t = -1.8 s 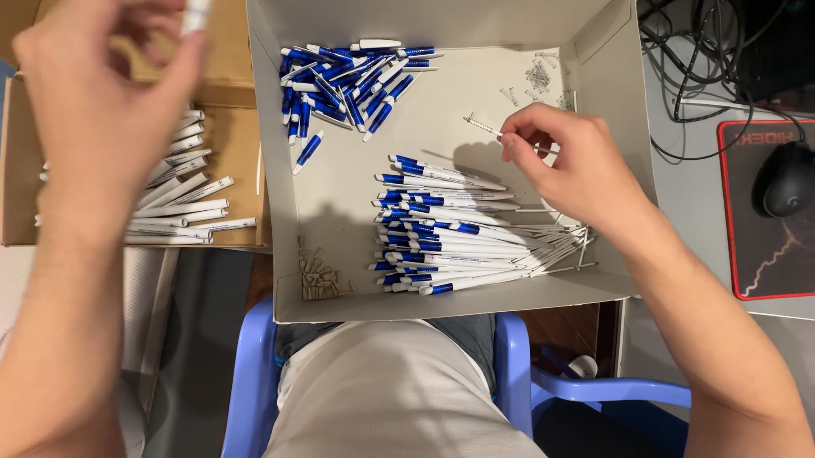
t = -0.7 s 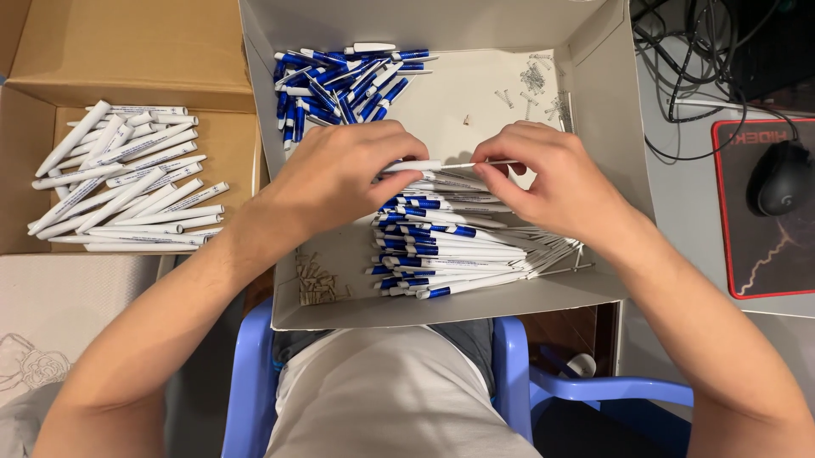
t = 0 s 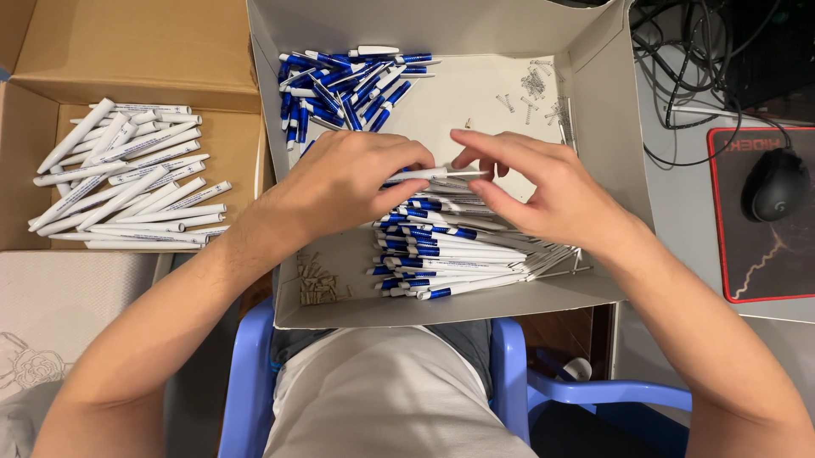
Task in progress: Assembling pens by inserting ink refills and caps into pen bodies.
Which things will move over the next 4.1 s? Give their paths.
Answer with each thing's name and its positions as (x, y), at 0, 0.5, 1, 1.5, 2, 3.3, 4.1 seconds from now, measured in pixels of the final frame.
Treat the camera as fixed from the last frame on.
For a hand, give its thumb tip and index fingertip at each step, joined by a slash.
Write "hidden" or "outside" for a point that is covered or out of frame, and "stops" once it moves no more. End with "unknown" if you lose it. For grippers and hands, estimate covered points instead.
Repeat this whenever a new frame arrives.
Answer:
white pen barrel: (409, 174) (394, 115) (364, 84) (352, 87) (376, 120) (382, 133) (384, 139)
blue pen cap with white clip: hidden hidden hidden (397, 111) (416, 126) (421, 139) (416, 147)
left hand: (421, 183)/(424, 171) (398, 127)/(418, 93) (368, 98)/(369, 44) (359, 98)/(372, 97) (411, 135)/(411, 127) (416, 156)/(413, 146) (407, 163)/(415, 140)
right hand: (475, 182)/(452, 139) (489, 144)/(477, 144) (402, 138)/(376, 118) (411, 118)/(403, 109) (435, 136)/(422, 122) (430, 140)/(427, 130) (432, 146)/(418, 142)

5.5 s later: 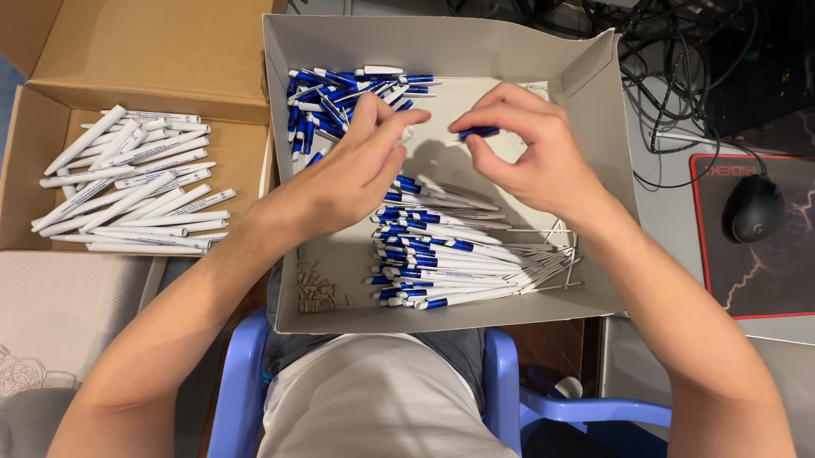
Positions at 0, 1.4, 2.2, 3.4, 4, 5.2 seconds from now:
white pen barrel: (401, 136) (400, 165) (401, 164) (405, 169) (402, 174) (421, 190)
blue pen cap with white clip: (478, 131) (445, 162) (452, 161) (455, 168) (456, 171) (475, 191)
left hand: (400, 148)/(424, 115) (420, 172)/(427, 158) (419, 165)/(430, 155) (422, 169)/(434, 161) (413, 176)/(431, 169) (418, 194)/(430, 192)
right hand: (469, 136)/(452, 131) (451, 154)/(445, 169) (452, 150)/(451, 182) (448, 166)/(454, 187) (464, 180)/(458, 165) (460, 202)/(453, 174)

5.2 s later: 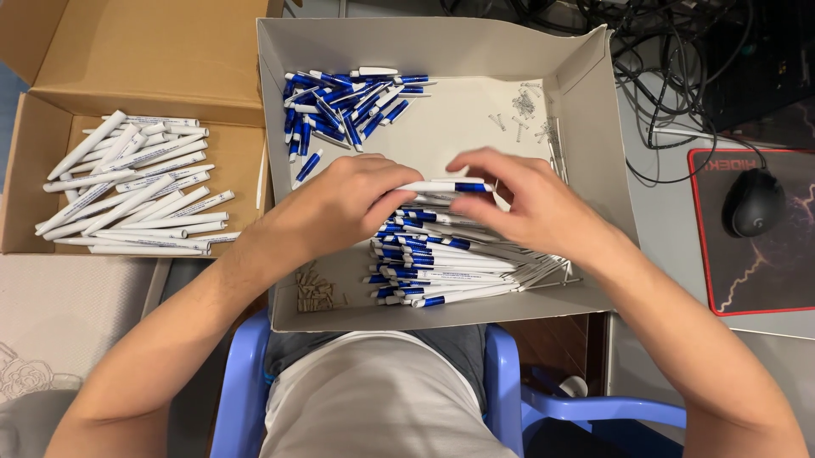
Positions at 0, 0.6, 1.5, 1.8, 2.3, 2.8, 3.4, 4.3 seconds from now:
white pen barrel: (415, 187) (420, 188) (423, 192) (421, 193) (424, 191) (477, 218) hidden hidden
blue pen cap with white clip: (469, 187) (468, 186) (464, 192) (465, 190) (466, 189) (446, 167) hidden hidden
left hand: (412, 191)/(425, 188) (407, 193)/(423, 191) (408, 195)/(416, 205) (407, 197)/(427, 194) (408, 197)/(425, 195) (378, 165)/(389, 155) (318, 156)/(320, 148) (314, 156)/(327, 148)
right hand: (454, 198)/(446, 171) (460, 192)/(452, 181) (465, 183)/(471, 200) (468, 191)/(462, 189) (468, 176)/(471, 213) (450, 188)/(427, 159) (427, 241)/(405, 219) (537, 221)/(537, 221)

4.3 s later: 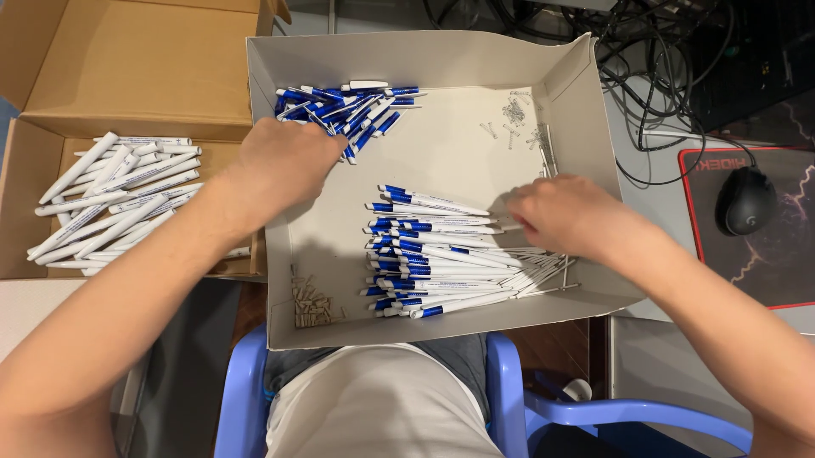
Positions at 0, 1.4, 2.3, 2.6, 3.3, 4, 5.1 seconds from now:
thin white ink refill: hidden (412, 100) (406, 147) (408, 154) (418, 167) (428, 162) (474, 128)
small metal spring: hidden hidden (467, 125) (452, 142) (441, 163) hidden hidden
left hand: (308, 170)/(321, 161) (422, 107)/(412, 120) (400, 149)/(412, 150) (405, 155)/(415, 160) (415, 167)/(420, 170) (415, 161)/(425, 175) (208, 150)/(207, 159)
right hand: (532, 226)/(532, 226) (469, 118)/(463, 121) (478, 134)/(471, 120) (462, 148)/(457, 137) (441, 167)/(439, 166) (443, 153)/(441, 173) (469, 116)/(457, 133)

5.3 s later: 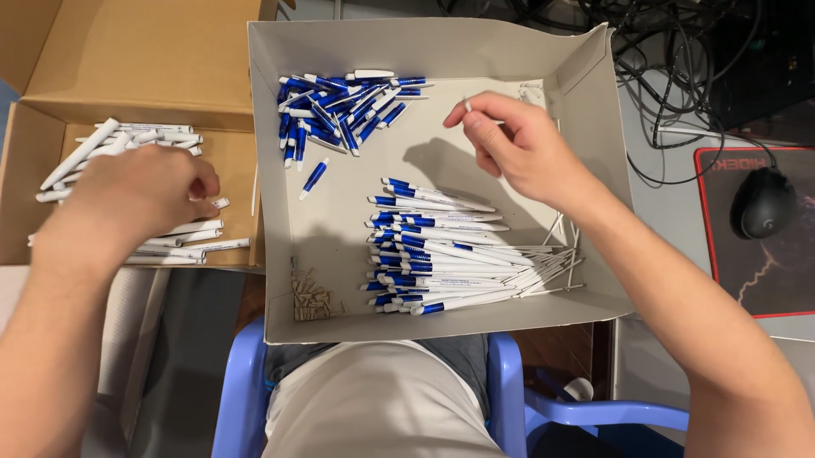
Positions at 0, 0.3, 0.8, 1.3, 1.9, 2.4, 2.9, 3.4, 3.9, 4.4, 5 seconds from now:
thin white ink refill: (479, 125) (473, 131) (468, 137) (453, 144) hidden hidden hidden hidden hidden hidden hidden
white pen barrel: (214, 205) (213, 167) (378, 144) (392, 153) (389, 165) (355, 106) (334, 97) (350, 110) (330, 116) (307, 98) (349, 115)
blue pen cap with white clip: (313, 177) (313, 177) hidden hidden hidden hidden (324, 186) (399, 135) (373, 123) (349, 98) (377, 112)
left hand: (204, 205)/(207, 203) (218, 165)/(209, 174) (389, 146)/(391, 133) (400, 157)/(401, 144) (403, 170)/(402, 159) (359, 115)/(373, 97) (336, 107)/(346, 80) (353, 122)/(377, 114) (373, 124)/(370, 119) (348, 107)/(349, 97) (380, 122)/(388, 108)
right hand: (470, 115)/(452, 131) (468, 126)/(437, 123) (460, 138)/(458, 139) (463, 141)/(463, 143) (429, 155)/(423, 116) (392, 169)/(384, 158) (335, 171)/(329, 170) (406, 143)/(404, 133) (386, 160)/(400, 159) (313, 261)/(324, 262) (427, 204)/(421, 202)

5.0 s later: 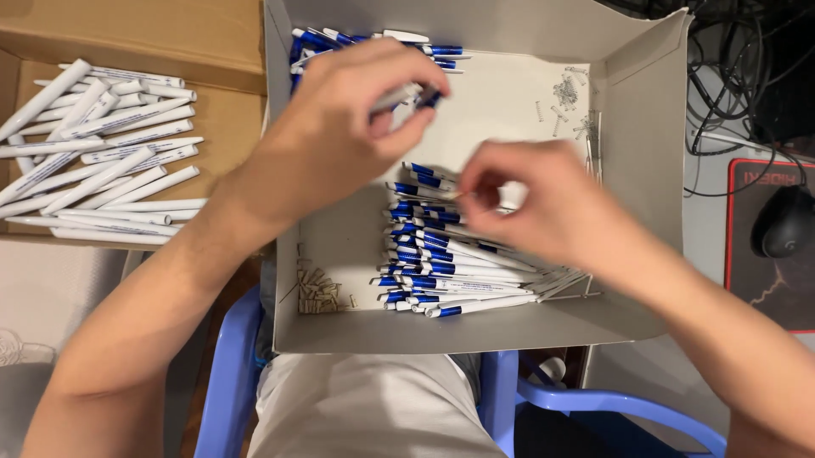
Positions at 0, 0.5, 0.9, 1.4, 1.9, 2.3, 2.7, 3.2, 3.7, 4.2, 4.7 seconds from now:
white pen barrel: (393, 98) (429, 135) (430, 141) (433, 148) (434, 134) (444, 131) (443, 139) (443, 146) (442, 146) (445, 150) (446, 151)
blue pen cap with white clip: (429, 98) (474, 152) (471, 155) (471, 158) (491, 138) (529, 128) (515, 137) (508, 146) (498, 149) (510, 153) (510, 154)
left hand: (429, 110)/(445, 96) (472, 172)/(467, 153) (466, 176)/(467, 154) (470, 181)/(469, 139) (473, 174)/(459, 116) (458, 133)/(467, 122) (462, 147)/(466, 134) (464, 156)/(467, 147) (473, 153)/(469, 149) (466, 165)/(471, 147) (471, 162)/(473, 149)
right hand: (466, 207)/(461, 206) (499, 148)/(500, 146) (490, 157)/(490, 155) (476, 168)/(484, 159) (498, 141)/(497, 128) (520, 127)/(500, 117) (497, 142)/(500, 126) (486, 152)/(493, 137) (494, 153)/(493, 136) (498, 149)/(490, 154) (494, 167)/(495, 149)

